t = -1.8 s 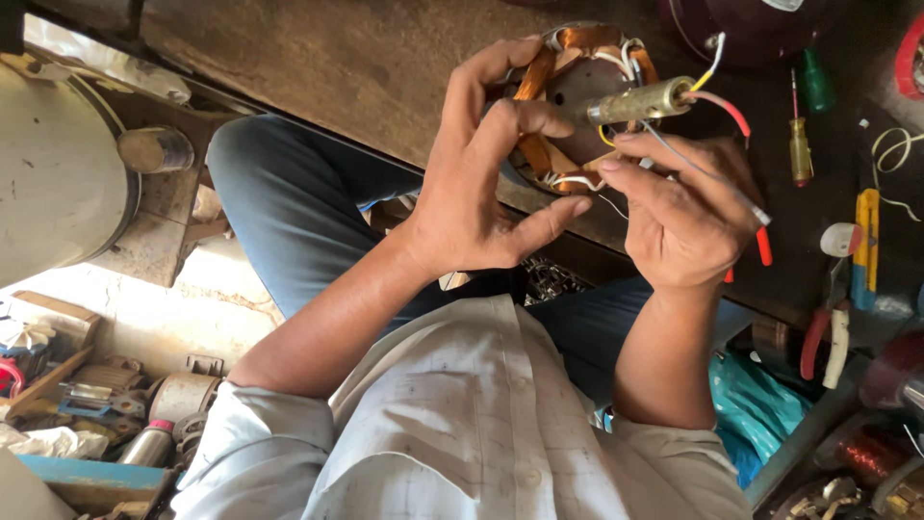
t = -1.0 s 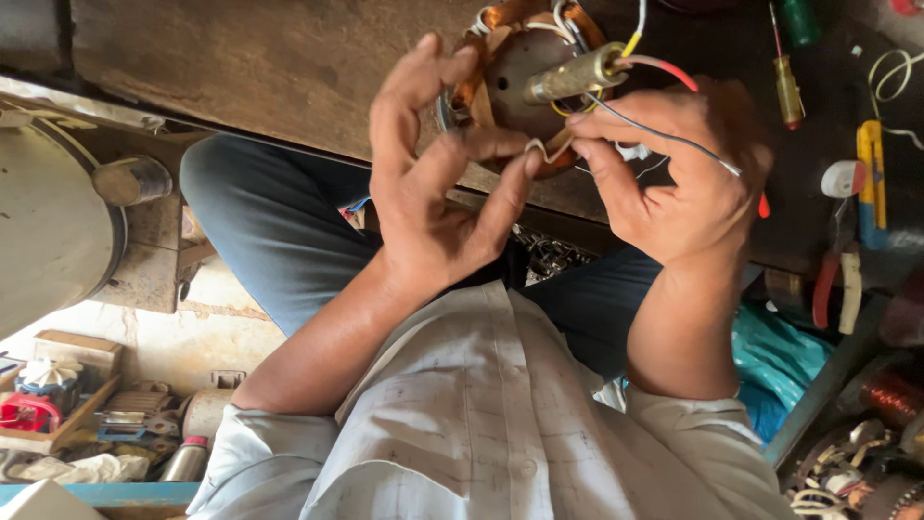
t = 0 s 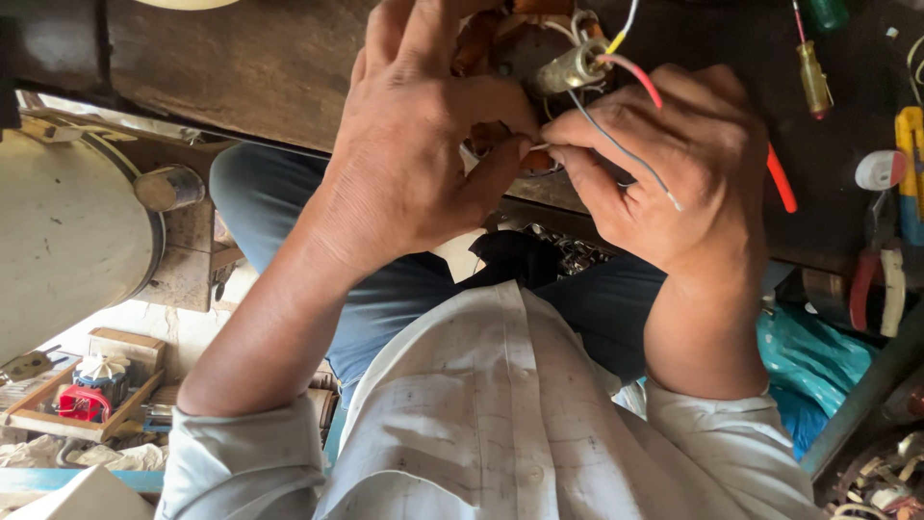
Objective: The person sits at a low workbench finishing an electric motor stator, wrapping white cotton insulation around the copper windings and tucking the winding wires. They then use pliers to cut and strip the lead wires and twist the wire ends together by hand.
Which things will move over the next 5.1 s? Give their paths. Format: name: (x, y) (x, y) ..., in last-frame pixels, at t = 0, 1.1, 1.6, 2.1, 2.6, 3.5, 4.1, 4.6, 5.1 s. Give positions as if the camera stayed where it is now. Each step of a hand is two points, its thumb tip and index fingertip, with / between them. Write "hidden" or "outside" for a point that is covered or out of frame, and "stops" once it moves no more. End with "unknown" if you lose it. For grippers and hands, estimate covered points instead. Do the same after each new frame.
copper-wound motor stator with shaft and leads: (531, 78) (537, 84) (531, 95) (525, 104) (526, 106) (529, 120) (525, 119) (533, 121) (536, 117)
white cotton binding thread: (539, 146) (554, 146) (550, 147) (543, 154) (551, 156) (609, 200) (608, 203) (606, 228) (593, 228)
thin copper wire loop: hidden hidden hidden hidden hidden hidden (723, 154) (603, 208) (598, 191)
left hand: (516, 153)/(529, 127) (548, 180)/(546, 144) (518, 163)/(523, 146) (521, 166)/(521, 151) (533, 169)/(526, 152) (510, 179)/(520, 145) (507, 164)/(519, 138) (516, 172)/(517, 155) (517, 174)/(510, 154)
right hand: (574, 145)/(570, 145) (577, 135)/(590, 90) (577, 129)/(619, 79) (570, 120)/(610, 72) (573, 118)/(633, 52) (754, 106)/(772, 84) (726, 142)/(736, 138) (673, 222)/(682, 210) (652, 200)/(671, 194)

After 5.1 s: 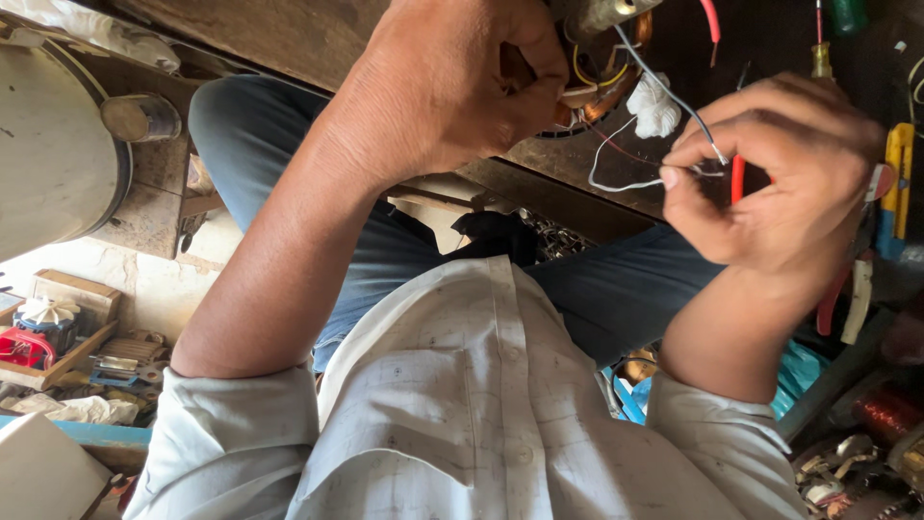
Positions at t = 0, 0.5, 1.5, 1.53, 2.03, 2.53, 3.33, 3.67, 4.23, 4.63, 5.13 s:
copper-wound motor stator with shaft and leads: (577, 43) (571, 37) (545, 49) (542, 52) (551, 44) (481, 104) (498, 21) (517, 39) (514, 34) (507, 32) (507, 47)
white cotton binding thread: (606, 186) (605, 148) (586, 160) (584, 160) hidden hidden hidden (536, 160) (521, 141) (521, 134) (546, 117)
thin copper wire loop: (618, 147) (588, 145) (573, 150) (573, 152) hidden hidden hidden hidden (518, 90) (521, 89) (526, 88)
left hand: (545, 107)/(542, 84) (546, 96)/(548, 59) (529, 124)/(508, 50) (527, 127)/(510, 57) (535, 139)/(519, 45) (561, 124)/outside (516, 122)/(521, 60) (497, 113)/(514, 66) (493, 107)/(498, 67) (492, 90)/(498, 58) (495, 100)/(505, 70)
right hand: (673, 162)/(695, 157) (612, 167)/(617, 180) (581, 174)/(593, 184) (582, 173)/(594, 184) (563, 137)/(571, 139) unknown

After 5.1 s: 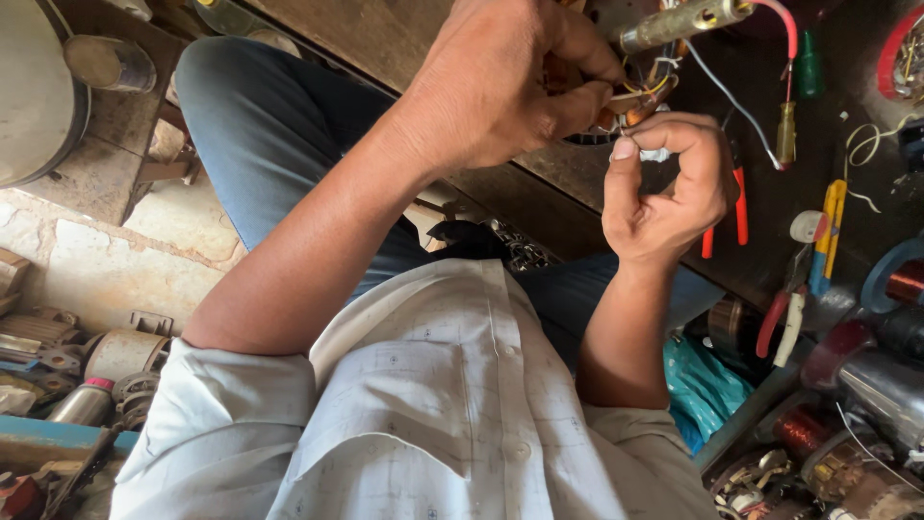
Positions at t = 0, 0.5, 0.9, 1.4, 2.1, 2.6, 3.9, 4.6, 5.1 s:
white cotton binding thread: (621, 130) (617, 146) (603, 143) (591, 144) (603, 147) (608, 151) (635, 108) (642, 111) (655, 118)
thin copper wire loop: (630, 97) (626, 94) (625, 90) (618, 90) (633, 91) (638, 93) (682, 97) (635, 155) (604, 192)
right hand: (624, 136)/(644, 141) (634, 127)/(651, 135) (631, 127)/(658, 111) (639, 67)/(649, 59) (690, 61)/(710, 38) (704, 77)/(719, 56) (710, 92)/(810, 72) (651, 170)/(661, 173) (663, 170)/(657, 181)

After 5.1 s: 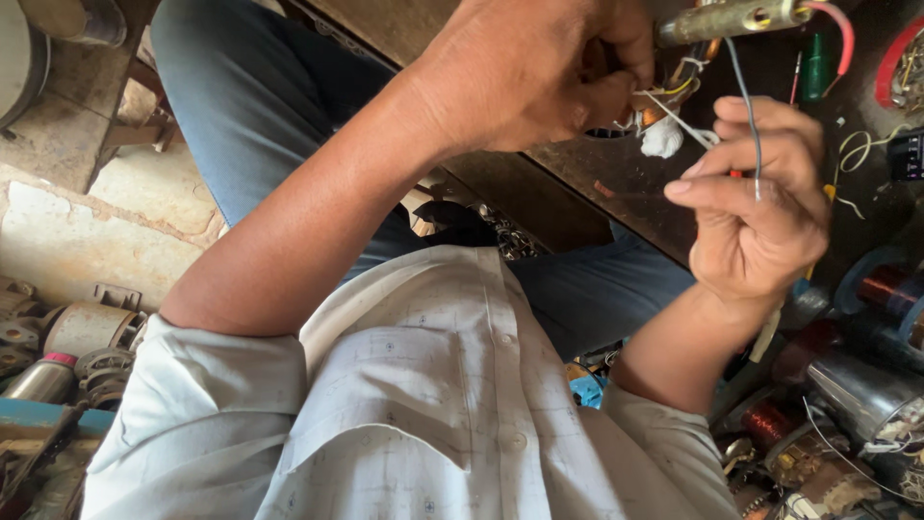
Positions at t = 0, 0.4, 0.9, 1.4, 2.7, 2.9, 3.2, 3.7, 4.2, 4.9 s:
copper-wound motor stator with shaft and leads: (657, 51) (656, 52) (659, 46) (658, 46) (660, 38) (658, 34) (659, 31) (659, 38) (655, 35) (635, 50)
white cotton binding thread: (679, 120) (695, 95) (711, 85) (713, 79) (698, 124) (669, 143) (652, 146) (667, 145) (677, 116) hidden
thin copper wire loop: (618, 192) (657, 166) (683, 148) (673, 133) hidden hidden hidden hidden hidden hidden
left hand: (621, 97)/(629, 81) (620, 95)/(633, 82) (623, 96)/(635, 86) (622, 94)/(634, 83) (627, 102)/(646, 66) (614, 104)/(619, 51) (616, 102)/(626, 34) (621, 109)/(630, 48) (621, 113)/(634, 60) (637, 111)/(644, 44)
right hand: (680, 174)/(673, 184) (726, 142)/(703, 149) (758, 146)/(721, 130) (746, 146)/(723, 127) (652, 160)/(761, 162) (632, 162)/(702, 162) (637, 162)/(672, 154) (649, 159)/(680, 159) (636, 154)/(688, 144) (715, 39)/outside

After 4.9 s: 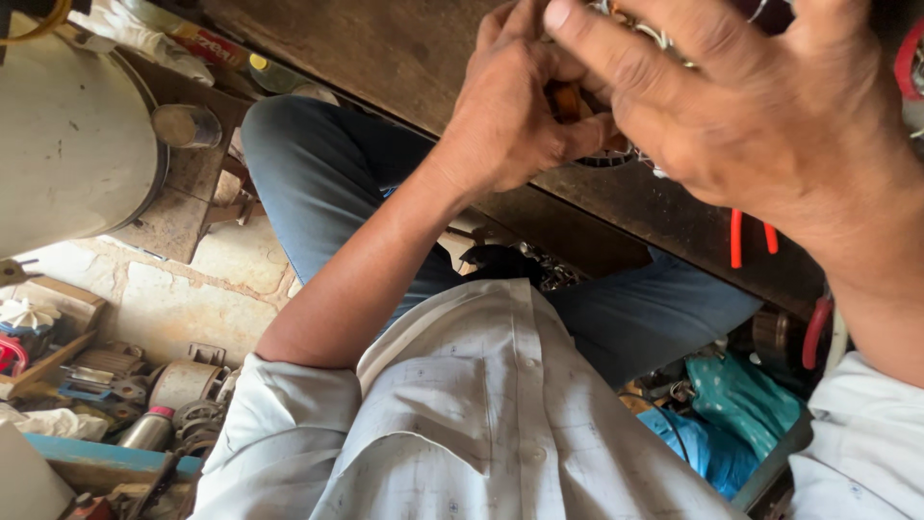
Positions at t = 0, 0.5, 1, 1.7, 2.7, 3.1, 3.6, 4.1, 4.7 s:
copper-wound motor stator with shaft and leads: (599, 90) (594, 79) (593, 104) (615, 91) (647, 78) (653, 84) (646, 93) (644, 98) (640, 99)
thin copper wire loop: hidden hidden hidden hidden (768, 104) outside (810, 142) hidden hidden
left hand: (610, 137)/(606, 84) (632, 121)/(624, 58) (665, 76)/outside (665, 109)/(658, 62) (634, 150)/(652, 111) (655, 141)/(656, 116) (638, 151)/(647, 121) (630, 151)/(637, 128) (636, 140)/(638, 122)

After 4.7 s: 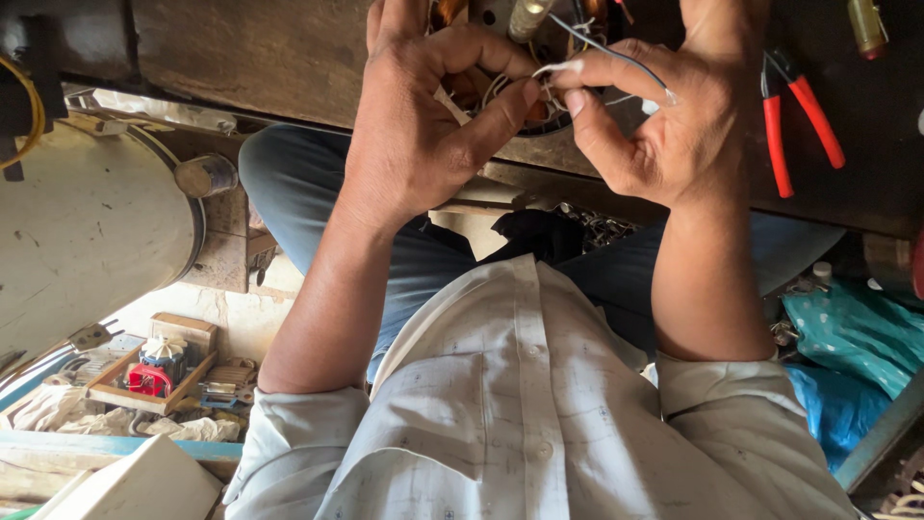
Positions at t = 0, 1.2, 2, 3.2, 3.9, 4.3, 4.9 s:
copper-wound motor stator with shaft and leads: (517, 52) (509, 66) (509, 62) (511, 55) (519, 60) (501, 62) (503, 34)
white cotton binding thread: (552, 69) (532, 56) (532, 45) (538, 81) (547, 87) (528, 89) (536, 104)
left hand: (529, 99)/(524, 78) (522, 82)/(517, 91) (525, 90)/(515, 85) (516, 102)/(505, 73) (525, 108)/(506, 86) (510, 117)/(499, 91) (516, 112)/(507, 74)
right hand: (579, 100)/(586, 80) (590, 85)/(586, 68) (561, 69)/(564, 60) (545, 103)/(571, 91) (553, 95)/(562, 89) (553, 77)/(559, 58) (576, 110)/(629, 64)

